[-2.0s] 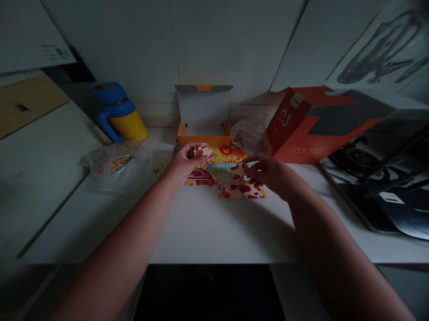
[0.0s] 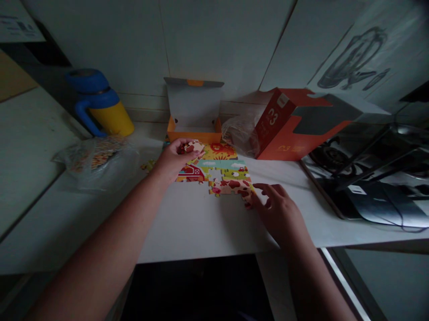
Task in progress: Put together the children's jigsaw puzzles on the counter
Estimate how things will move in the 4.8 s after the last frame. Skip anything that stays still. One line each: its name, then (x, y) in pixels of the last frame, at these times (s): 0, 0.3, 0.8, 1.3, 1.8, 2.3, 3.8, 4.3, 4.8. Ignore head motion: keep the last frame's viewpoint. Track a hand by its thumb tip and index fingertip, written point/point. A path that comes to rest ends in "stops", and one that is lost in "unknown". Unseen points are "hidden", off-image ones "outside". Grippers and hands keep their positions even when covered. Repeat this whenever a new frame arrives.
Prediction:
handful of jigsaw pieces: (192, 147) (194, 148) (207, 163) (202, 159) (199, 155) (199, 154) (199, 156) (206, 162) (206, 162)
pink cow-spotted jigsaw piece: hidden hidden hidden (230, 173) (237, 202) (236, 203) (235, 202) (234, 203) (231, 204)
left hand: (200, 153)/(194, 142) (202, 154)/(195, 143) (217, 173)/(214, 156) (213, 164)/(209, 153) (210, 161)/(206, 151) (209, 160)/(205, 151) (209, 161)/(203, 151) (216, 170)/(213, 157) (213, 161)/(213, 157)
right hand: (252, 195)/(252, 187) (250, 201)/(244, 191) (229, 177)/(230, 168) (238, 171)/(239, 173) (246, 200)/(245, 199) (246, 197)/(245, 198) (223, 222)/(226, 202) (220, 184)/(223, 170) (215, 170)/(222, 169)

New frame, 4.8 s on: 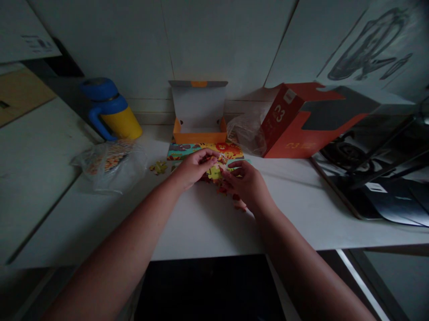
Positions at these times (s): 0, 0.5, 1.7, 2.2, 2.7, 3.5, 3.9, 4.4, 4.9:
handful of jigsaw pieces: (212, 161) (205, 151) (207, 152) (206, 152) (206, 152) (208, 153) (198, 148) stops
yellow-green jigsaw piece: (214, 172) (222, 183) (220, 200) stops
green jigsaw piece with pink pig: hidden hidden hidden hidden hidden (212, 165) (218, 161) (207, 206) (206, 208)
left hand: (220, 160)/(219, 156) (205, 149)/(204, 146) (206, 149)/(206, 148) (205, 150)/(205, 147) (206, 150)/(205, 147) (214, 155)/(213, 151) (201, 145)/(198, 143) (196, 144)/(194, 143) (196, 144)/(194, 142)
right hand: (221, 170)/(228, 168) (231, 181)/(233, 184) (223, 211)/(222, 195) (228, 209)/(223, 194) (229, 209)/(224, 205) (214, 162)/(222, 160) (222, 159)/(225, 157) (213, 199)/(210, 199) (213, 219)/(212, 205)

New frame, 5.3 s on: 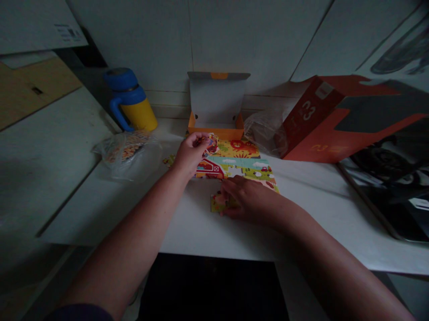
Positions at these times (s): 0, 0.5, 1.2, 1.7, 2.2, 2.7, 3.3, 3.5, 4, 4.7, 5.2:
handful of jigsaw pieces: (210, 143) (210, 143) (194, 133) (197, 132) (216, 147) (191, 132) stops
green jigsaw piece with pink pig: (219, 202) (221, 202) (204, 202) (180, 203) (182, 203) stops
red and orange barn edge jigsaw piece: hidden hidden hidden hidden (223, 154) (209, 171) (187, 183) stops
left hand: (211, 138)/(208, 137) (211, 139)/(209, 137) (193, 127)/(189, 125) (197, 128)/(193, 125) (222, 144)/(221, 141) (189, 126)/(186, 126) stops
right hand: (228, 211)/(225, 199) (227, 211)/(227, 200) (212, 212)/(210, 203) (185, 207)/(182, 203) (222, 156)/(233, 154) (210, 169)/(212, 163) (192, 189)/(189, 189) (193, 193)/(189, 190) (190, 191)/(187, 188) (186, 216)/(188, 201) (190, 215)/(193, 200)

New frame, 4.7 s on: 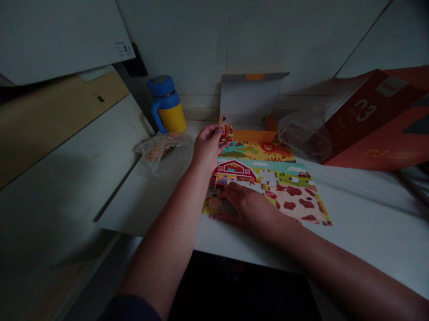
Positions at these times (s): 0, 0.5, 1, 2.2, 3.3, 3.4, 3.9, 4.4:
handful of jigsaw pieces: (226, 134) (226, 134) (226, 134) (251, 149) (234, 140) stops
dark red barn door jigsaw piece: hidden hidden hidden (262, 153) (234, 197) (233, 197) (238, 187) (232, 184)
left hand: (222, 128)/(221, 127) (222, 128)/(222, 128) (222, 128)/(222, 127) (257, 150)/(257, 143) (231, 135)/(232, 133) stops
right hand: (219, 216)/(220, 201) (223, 215)/(226, 201) (224, 209)/(224, 194) (258, 154)/(263, 159) (242, 194)/(242, 197) (242, 195)/(243, 198) (245, 184)/(246, 187) (240, 182)/(240, 185)

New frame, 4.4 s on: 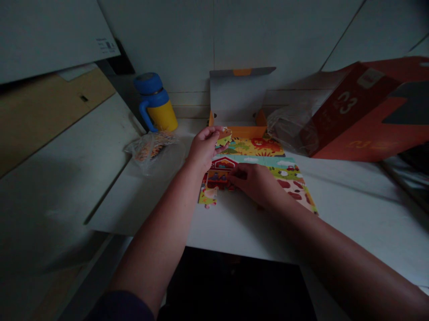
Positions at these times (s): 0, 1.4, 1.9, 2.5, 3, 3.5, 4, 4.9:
handful of jigsaw pieces: (223, 137) (225, 139) (224, 138) (230, 138) (241, 147) (241, 145) (231, 140) (229, 139)
green and brown jigsaw piece: hidden hidden hidden hidden (246, 153) (247, 152) (244, 159) (227, 197)
left hand: (221, 132)/(222, 130) (223, 133)/(219, 125) (222, 132)/(216, 128) (230, 135)/(225, 130) (246, 140)/(243, 137) (246, 141)/(243, 138) (229, 131)/(225, 134) (225, 130)/(220, 134)
right hand: (231, 178)/(231, 181) (225, 189)/(220, 184) unknown

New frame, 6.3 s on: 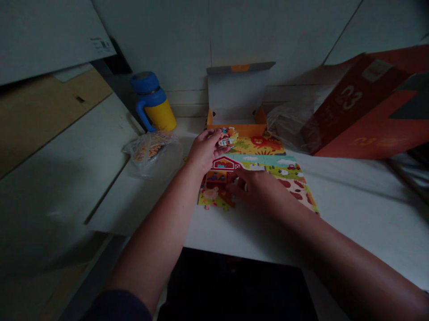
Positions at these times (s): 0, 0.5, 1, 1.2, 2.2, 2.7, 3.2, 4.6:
handful of jigsaw pieces: (227, 138) (241, 148) (238, 149) (239, 146) (226, 135) stops
red and white jigsaw piece: hidden (241, 157) (243, 161) (246, 161) (240, 183) stops
left hand: (224, 128)/(219, 134) (244, 141)/(240, 141) (244, 147)/(241, 144) (241, 141)/(239, 142) (225, 132)/(223, 134) stops
right hand: (233, 186)/(232, 184) (246, 153)/(257, 151) (245, 152)/(250, 151) (248, 151)/(250, 146) (247, 179)/(250, 178) (248, 179)/(251, 177) (247, 180)/(254, 182) (247, 191)/(247, 178)

